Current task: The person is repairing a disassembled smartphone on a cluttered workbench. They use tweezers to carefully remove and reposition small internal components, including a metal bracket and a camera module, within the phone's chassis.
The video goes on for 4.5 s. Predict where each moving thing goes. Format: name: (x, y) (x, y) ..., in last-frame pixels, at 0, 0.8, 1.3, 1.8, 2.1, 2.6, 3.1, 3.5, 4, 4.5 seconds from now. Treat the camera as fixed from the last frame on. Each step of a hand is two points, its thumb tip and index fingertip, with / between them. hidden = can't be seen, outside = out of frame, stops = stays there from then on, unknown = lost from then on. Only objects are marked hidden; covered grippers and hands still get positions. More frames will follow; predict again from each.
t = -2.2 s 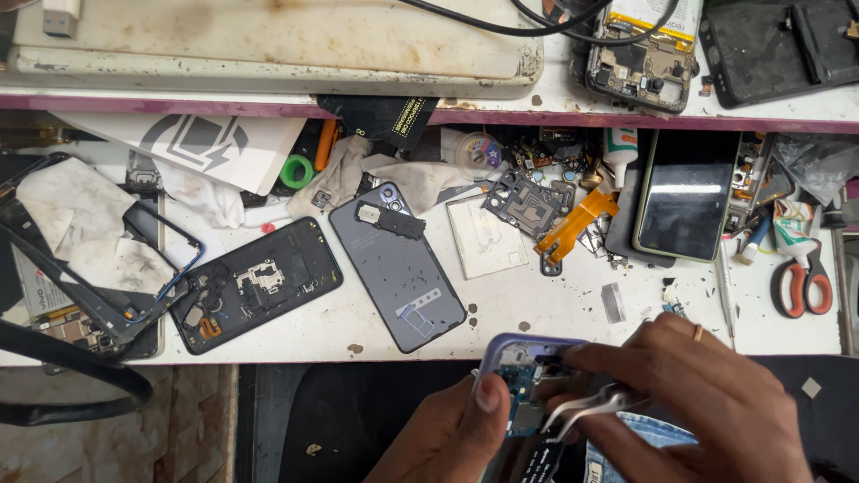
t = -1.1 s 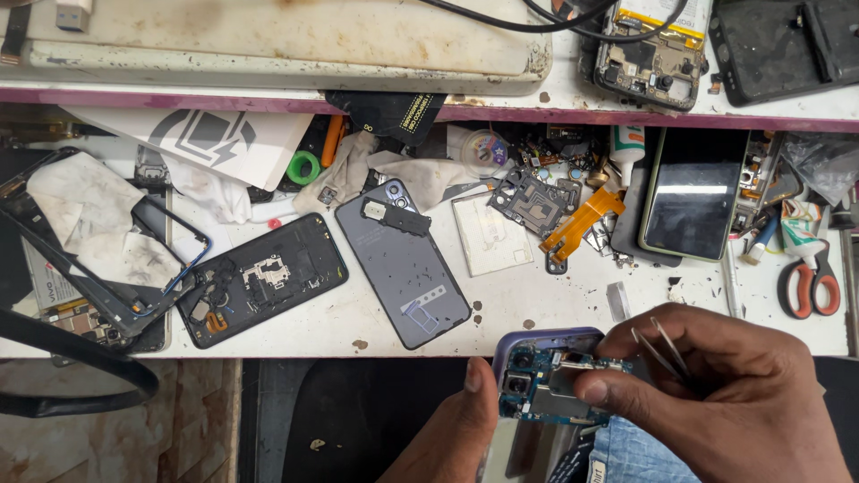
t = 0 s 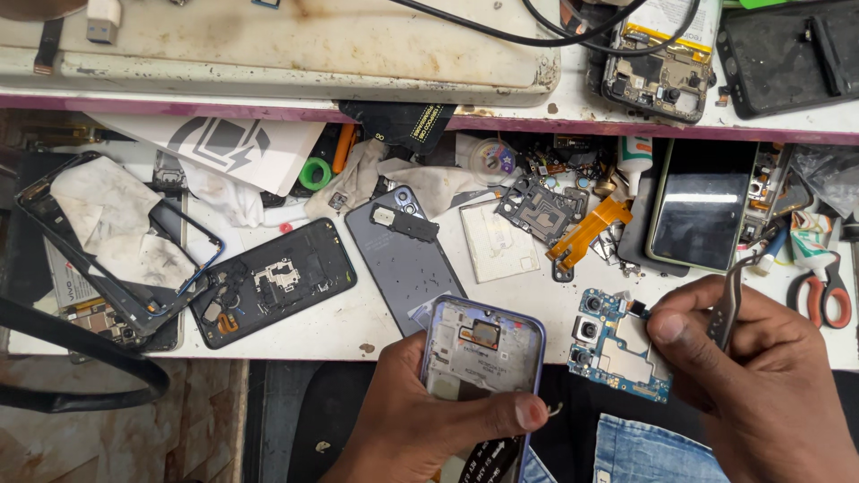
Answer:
purple phone chassis: (475, 400) (498, 412) (493, 418) (487, 415) (485, 416) (485, 417) (485, 417) (489, 416) (492, 421) (502, 432)
blue phone motherboard: (623, 346) (582, 325) (537, 361) (513, 379) (511, 381) (509, 381) (509, 379) (511, 379) (516, 384) (528, 403)
curved metal tweezers: (727, 309) (695, 330) (649, 356) (617, 393) (604, 390) (598, 386) (570, 398) (584, 389) (607, 359) (590, 357)
small black camera module: (638, 309) (616, 304) (574, 348) hidden hidden hidden hidden hidden hidden hidden
left hand: (532, 401)/(511, 356) (542, 416)/(509, 355) (549, 445)/(474, 344) (544, 437)/(483, 353) (550, 436)/(494, 358) (548, 437)/(497, 361) (542, 437)/(482, 353) (548, 443)/(477, 348) (547, 445)/(490, 353) (562, 462)/(510, 355)
right hand: (664, 319)/(655, 323) (627, 335)/(631, 325) (590, 373)/(599, 367) (556, 402)/(577, 391) (550, 399)/(575, 389) (540, 393)/(564, 387) (544, 401)/(551, 376) (553, 390)/(563, 362) (549, 393)/(567, 354) (553, 380)/(544, 375)

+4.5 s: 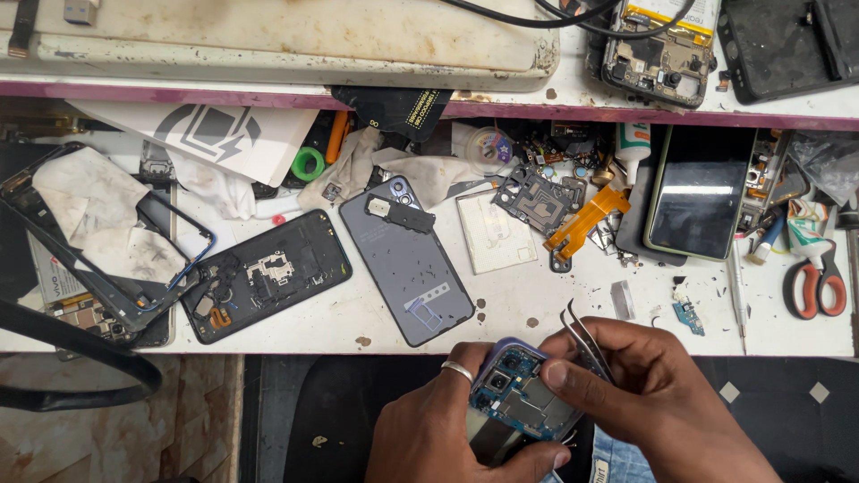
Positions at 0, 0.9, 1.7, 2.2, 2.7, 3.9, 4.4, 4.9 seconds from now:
purple phone chassis: (503, 424) (506, 422) (504, 424) (495, 425) (498, 439) (483, 435) (488, 404) (506, 415)
blue phone motherboard: (529, 394) (527, 390) (527, 392) (512, 387) (519, 413) (501, 406) (510, 365) (518, 367)
curved metal tweezers: (591, 347) (589, 351) (581, 343) (591, 339) (593, 342) (624, 324) (610, 329) (611, 347)
small black camera module: hidden hidden hidden hidden hidden (568, 328) (576, 305) (576, 305)
left hand: (564, 454)/(511, 346) (563, 446)/(505, 349) (539, 454)/(477, 347) (516, 376)/(478, 359) (521, 409)/(477, 380) (499, 410)/(456, 380) (502, 372)/(482, 362) (505, 373)/(481, 350)
right hand: (554, 371)/(544, 367) (548, 371)/(544, 366) (550, 371)/(548, 380) (587, 376)/(561, 330) (582, 395)/(547, 358) (573, 343)/(560, 324) (564, 353)/(554, 332) (569, 367)/(583, 345)

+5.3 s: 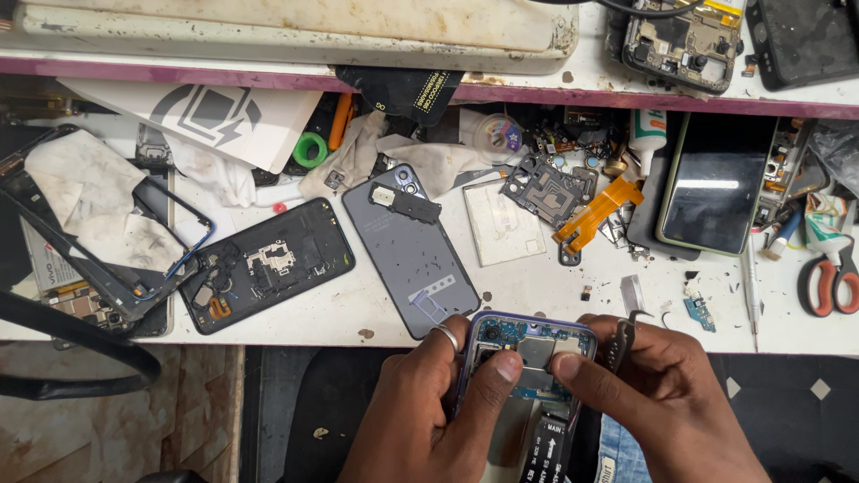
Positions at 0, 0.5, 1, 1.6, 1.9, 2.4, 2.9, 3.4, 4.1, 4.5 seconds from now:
purple phone chassis: (518, 408) (521, 409) (534, 406) (513, 399) (482, 385) (473, 379) (477, 382) (476, 386) (513, 406) (509, 406)
blue phone motherboard: (529, 360) (530, 364) (539, 361) (522, 361) (488, 344) (477, 333) (482, 335) (483, 338) (511, 368) (503, 365)
curved metal tweezers: (620, 346) (617, 345) (623, 334) (603, 348) (659, 253) (658, 294) (629, 312) (638, 339) (549, 360) (551, 366)
small black camera module: (585, 294) (585, 294) (585, 294) (585, 294) (585, 294) (585, 294) (586, 292) (580, 290) (513, 339) (507, 332)
left hand: (506, 350)/(495, 356) (513, 358)/(506, 340) (528, 382)/(518, 332) (530, 375)/(527, 331) (494, 356)/(483, 312) (486, 340)/(472, 310) (490, 344)/(474, 311) (491, 349)/(484, 308) (519, 394)/(511, 341) (512, 382)/(512, 329)
right hand: (572, 368)/(572, 349) (565, 370)/(565, 358) (578, 359)/(573, 351) (563, 372)/(559, 366) (647, 278)/(639, 267) (658, 304)/(649, 287) (636, 323)/(632, 315) (612, 320)/(609, 326) (566, 377)/(563, 352) (571, 389)/(568, 350)

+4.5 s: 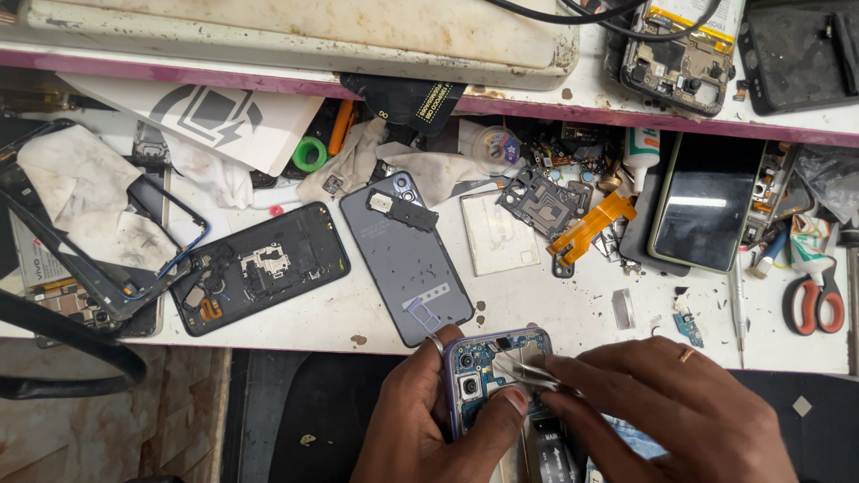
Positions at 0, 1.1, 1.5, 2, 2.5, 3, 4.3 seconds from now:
purple phone chassis: (505, 419) (525, 440) (530, 446) (534, 451) (537, 448) (529, 444) (521, 414)
blue phone motherboard: (499, 377) (526, 405) (532, 428) (534, 440) (538, 436) (532, 431) (532, 377)
curved metal tweezers: (548, 380) (607, 367) (586, 370) (589, 367) (605, 370) (605, 390) (630, 365)
small black camera module: (503, 343) (529, 372) (541, 395) hidden hidden hidden (541, 341)
left hand: (510, 394)/(509, 341) (527, 430)/(529, 376) (537, 446)/(522, 391) (538, 458)/(515, 405) (540, 454)/(518, 401) (532, 451)/(501, 382) (523, 374)/(525, 352)
right hand: (567, 403)/(564, 363) (603, 380)/(587, 343) (554, 414)/(551, 372) (546, 410)/(546, 396) (555, 400)/(547, 386) (538, 403)/(530, 390) (592, 367)/(585, 375)

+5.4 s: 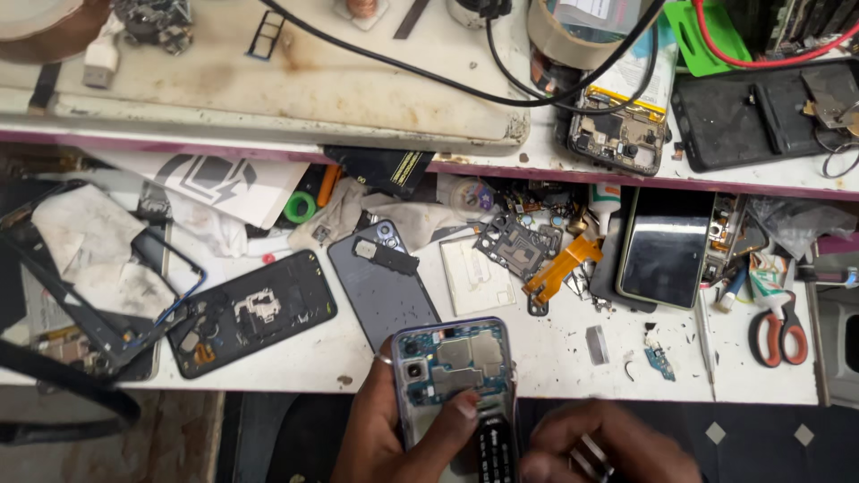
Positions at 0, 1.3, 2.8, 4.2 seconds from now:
purple phone chassis: (459, 412) (455, 442) (455, 447) (464, 459)
blue phone motherboard: (454, 368) (456, 396) (458, 406) (476, 439)
curved metal tweezers: (591, 459) (572, 410) (587, 421) (609, 433)
small black camera module: (450, 333) (451, 360) (462, 373) hidden
left hand: (465, 397)/(448, 338) (503, 459)/(495, 410) (496, 460)/(495, 422) outside/(495, 430)
right hand: (533, 436)/(549, 436) (579, 423)/(565, 401) (593, 431)/(593, 418) (568, 452)/(563, 407)

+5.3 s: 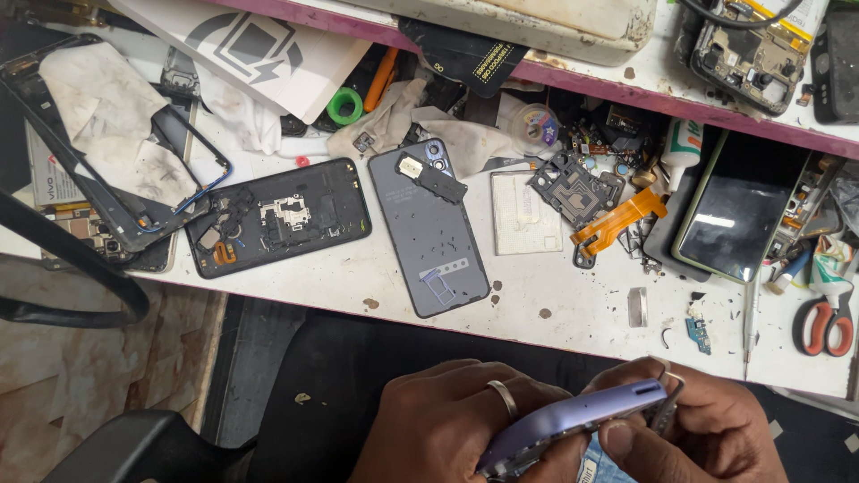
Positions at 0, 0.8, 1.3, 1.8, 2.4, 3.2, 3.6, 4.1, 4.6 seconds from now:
purple phone chassis: (570, 427) (571, 433) (519, 391) (528, 393) (527, 392) (524, 422) (532, 450) (530, 407) (528, 402)
blue phone motherboard: hidden hidden (530, 353) (543, 373) (542, 377) (520, 426) (523, 413) (528, 397) (529, 383)
curved metal tweezers: (666, 409) (687, 410) (623, 377) (605, 390) (603, 387) (602, 437) (605, 460) (608, 428) (601, 414)
left hand: (577, 436)/(559, 405) (573, 437)/(557, 405) (565, 413)/(563, 367) (561, 422)/(561, 367) (558, 416)/(554, 354) (577, 437)/(557, 410) (574, 458)/(546, 440) (592, 432)/(574, 395) (577, 419)/(573, 375)
right hand: (609, 426)/(602, 398) (618, 432)/(618, 400) (638, 387)/(624, 363) (610, 398)/(599, 384) (610, 397)/(596, 374) (602, 434)/(598, 417) (600, 453)/(611, 449) (612, 436)/(605, 407) (606, 420)/(600, 394)

